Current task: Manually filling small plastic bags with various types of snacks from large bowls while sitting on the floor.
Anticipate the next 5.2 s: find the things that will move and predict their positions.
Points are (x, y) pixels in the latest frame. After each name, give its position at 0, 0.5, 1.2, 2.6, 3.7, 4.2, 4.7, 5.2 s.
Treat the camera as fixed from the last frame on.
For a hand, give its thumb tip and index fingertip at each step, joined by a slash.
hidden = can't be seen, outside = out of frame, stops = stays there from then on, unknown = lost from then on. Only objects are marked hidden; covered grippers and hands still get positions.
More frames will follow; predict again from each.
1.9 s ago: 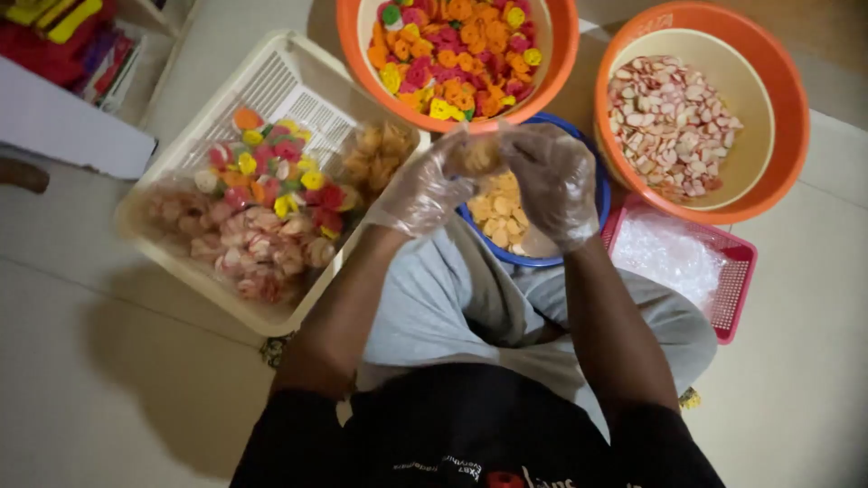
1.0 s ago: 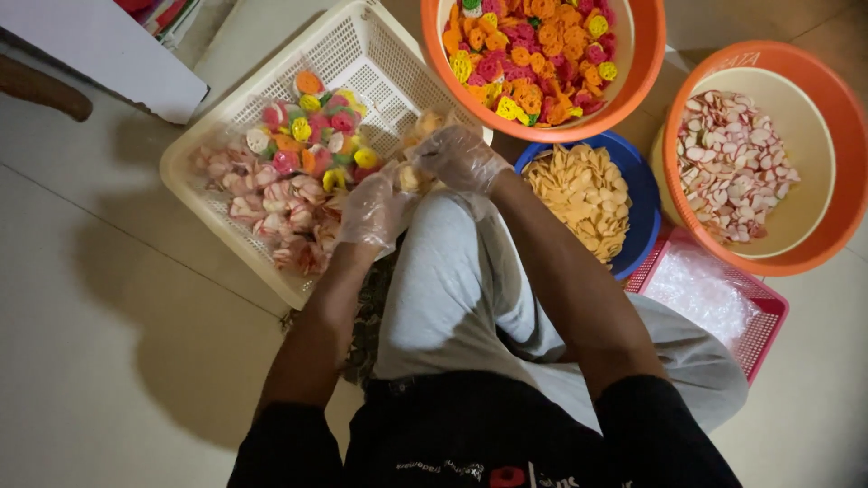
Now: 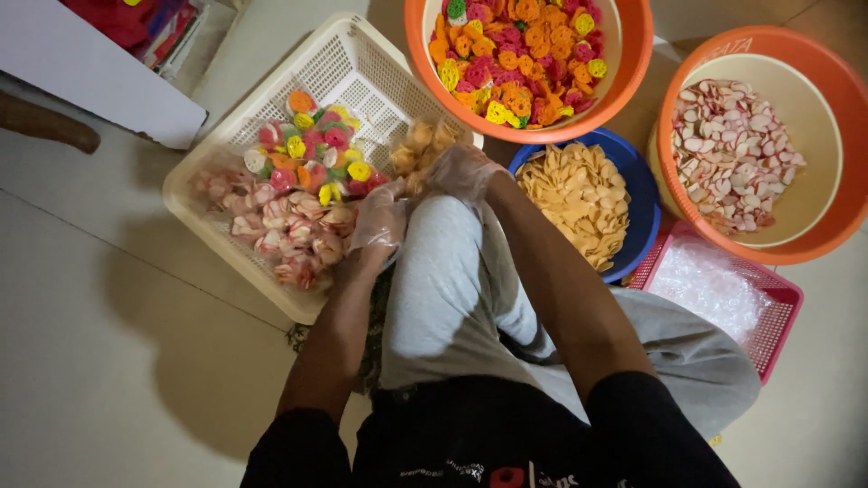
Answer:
small clear plastic bag: hidden hidden hidden (710, 294) (643, 206) (647, 203) (631, 201) (626, 211)
left hand: (400, 167)/(401, 181) (414, 176)/(410, 172) (675, 230)/(666, 234) (680, 282)/(676, 275) (609, 196)/(600, 194) (623, 188)/(613, 193) (591, 166)/(580, 164) (605, 177)/(595, 198)
right hand: (430, 178)/(430, 175) (458, 156)/(460, 146) (727, 269)/(728, 260) (713, 283)/(708, 284) (697, 221)/(701, 206) (691, 198)/(691, 209) (701, 200)/(716, 188) (669, 204)/(683, 185)

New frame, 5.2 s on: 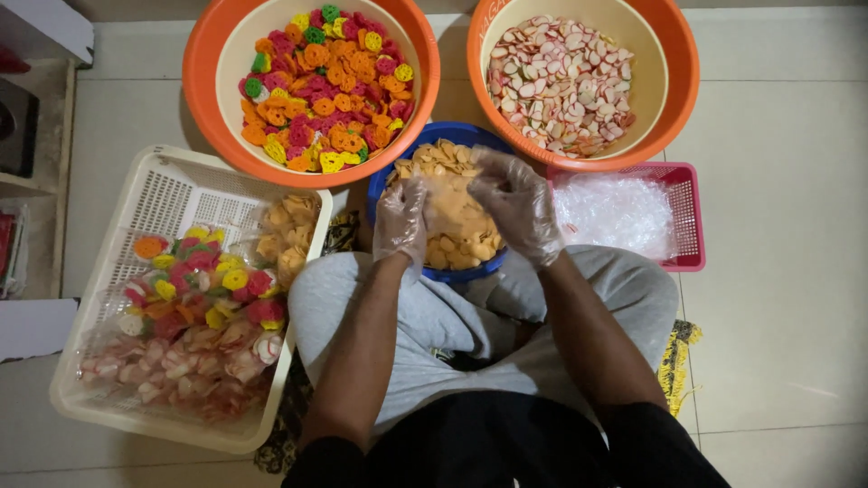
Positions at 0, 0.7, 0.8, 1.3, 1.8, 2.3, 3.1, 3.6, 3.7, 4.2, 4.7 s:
small clear plastic bag: (449, 203) (447, 197) (439, 191) (404, 166) (404, 164) (403, 169) (420, 167) (429, 174) stops
handful of tan crackers: hidden hidden hidden hidden hidden (476, 220) (496, 149) (479, 153) (469, 156) (433, 167) (423, 169)
left hand: (420, 181)/(427, 201) (409, 174)/(411, 190) (392, 167)/(414, 188) (363, 138)/(391, 160) (363, 144)/(396, 164) (362, 143)/(397, 166) (365, 147)/(398, 169) (377, 156)/(398, 177) (380, 159)/(396, 181) (389, 163)/(400, 169) (399, 159)/(406, 168)
right hand: (468, 184)/(473, 160) (511, 160)/(504, 143) (494, 169)/(497, 155) (454, 234)/(464, 213) (461, 228)/(478, 215) (481, 204)/(499, 199) (492, 169)/(493, 162) (473, 170)/(472, 168) (462, 171)/(459, 169) (447, 168)/(452, 159) (456, 136)/(457, 142)

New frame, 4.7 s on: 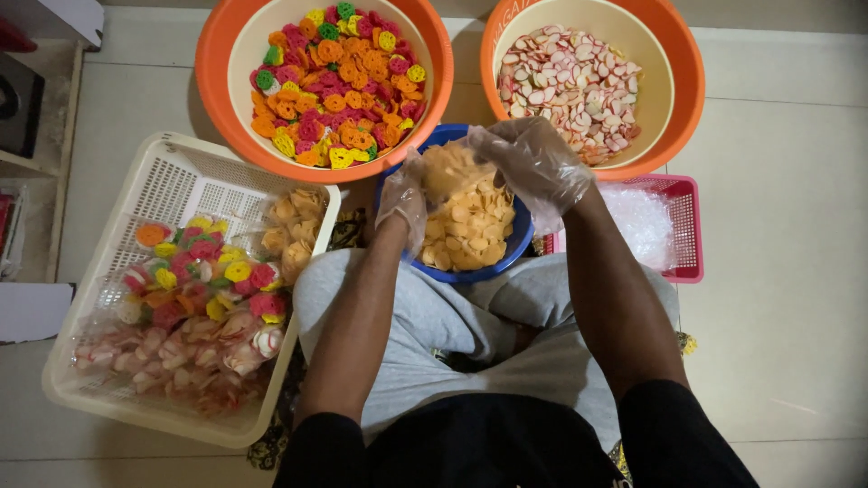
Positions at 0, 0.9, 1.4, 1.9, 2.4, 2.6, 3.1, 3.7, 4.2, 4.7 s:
small clear plastic bag: (446, 172) (431, 164) (415, 160) (410, 159) (412, 158) (414, 161) (425, 174) (427, 178) (429, 178) (417, 170)
handful of tan crackers: (439, 169) (424, 167) (409, 163) (403, 161) (404, 160) (406, 162) (418, 179) hidden hidden hidden
left hand: (417, 158)/(421, 168) (403, 147)/(415, 158) (384, 140)/(404, 148) (377, 139)/(399, 145) (374, 137)/(402, 136) (371, 137)/(401, 129) (381, 151)/(419, 156) (401, 155)/(416, 161) (404, 151)/(414, 159) (399, 153)/(404, 158)
right hand: (479, 137)/(478, 144) (495, 208)/(497, 191) (445, 241)/(470, 226) (471, 220)/(473, 219) (484, 213)/(489, 216) (480, 210)/(489, 204) (482, 154)/(486, 155) (456, 174)/(457, 158) (455, 156)/(453, 141) (453, 178)/(462, 162)

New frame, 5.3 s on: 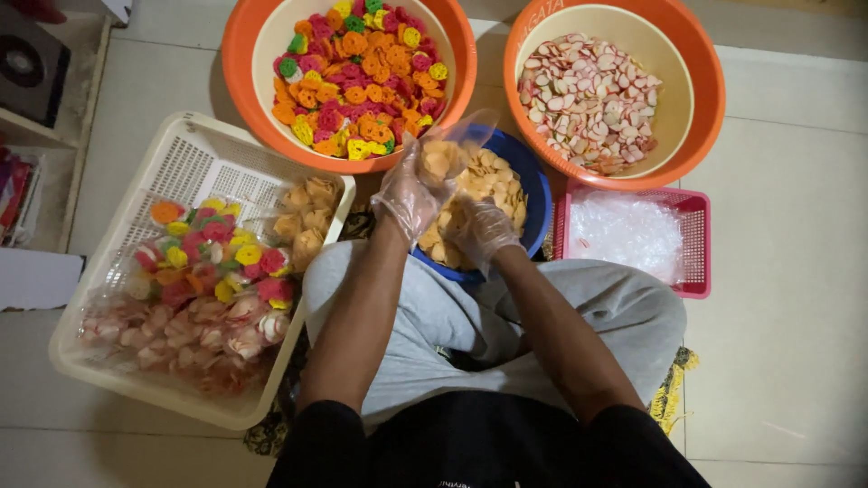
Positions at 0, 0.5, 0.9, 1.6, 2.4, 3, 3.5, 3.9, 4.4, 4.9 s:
small clear plastic bag: (442, 156) (449, 158) (448, 158) (448, 158) (463, 165) (465, 180) (475, 189) (484, 199) (476, 190) (442, 166)
left hand: (418, 132)/(437, 133) (424, 123)/(445, 129) (427, 134)/(439, 133) (414, 131)/(433, 141) (425, 113)/(428, 139) (452, 149)/(457, 165) (452, 171)/(473, 176) (455, 183)/(475, 184) (438, 175)/(472, 179) (409, 144)/(424, 154)
right hand: (458, 221)/(454, 194) (469, 215)/(472, 211) (472, 216)/(473, 213) (530, 142)/(533, 134) (497, 135)/(498, 112) (488, 149)/(476, 113) (506, 178)/(488, 111) (516, 172)/(484, 111) (513, 201)/(482, 139) (504, 193)/(508, 167)

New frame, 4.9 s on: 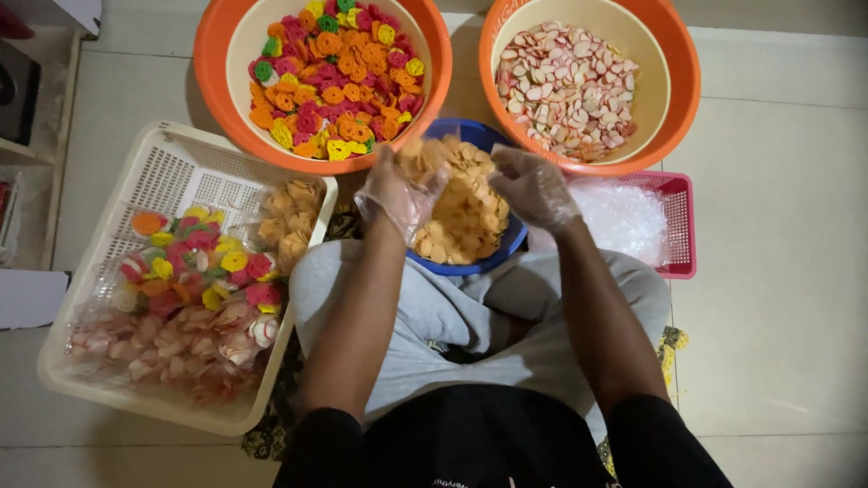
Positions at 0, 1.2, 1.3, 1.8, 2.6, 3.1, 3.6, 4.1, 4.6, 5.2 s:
left hand: (388, 140)/(405, 150) (371, 144)/(392, 149) (371, 146)/(393, 149) (374, 147)/(395, 148) (381, 151)/(400, 156) (384, 147)/(416, 153) (395, 146)/(411, 159) (399, 147)/(416, 154) (395, 150)/(413, 156) (397, 154)/(410, 161)
right hand: (485, 183)/(488, 157) (421, 193)/(433, 194) (430, 202)/(430, 198) (458, 188)/(456, 176) (479, 129)/(483, 109) (431, 138)/(433, 114) (443, 144)/(436, 102) (492, 119)/(493, 91) (450, 188)/(455, 177) (454, 212)/(457, 201)

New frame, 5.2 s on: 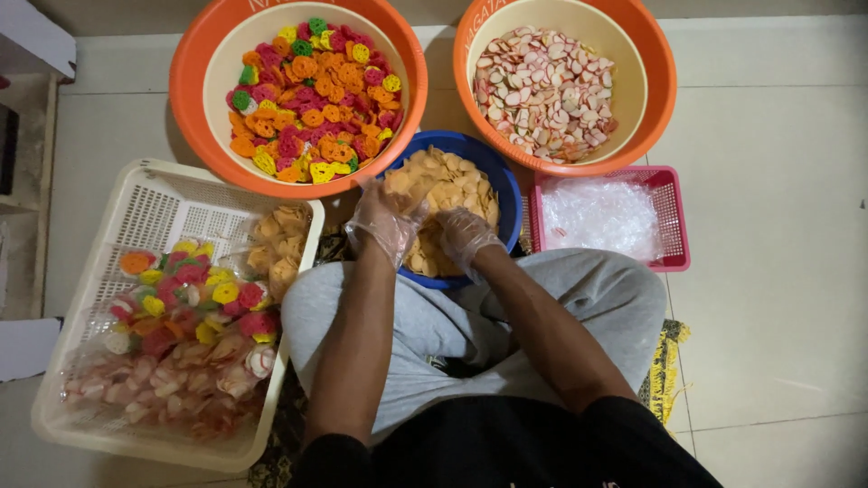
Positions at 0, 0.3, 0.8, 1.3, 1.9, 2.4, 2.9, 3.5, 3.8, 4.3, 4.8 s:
right hand: (442, 226)/(445, 215) (446, 229)/(438, 221) (455, 214)/(451, 202) (466, 141)/(480, 115) (423, 162)/(425, 139) (454, 121)/(447, 132) (424, 256)/(441, 216) (437, 205)/(456, 203) (446, 197)/(454, 214) (461, 200)/(461, 205) (467, 158)/(464, 151)

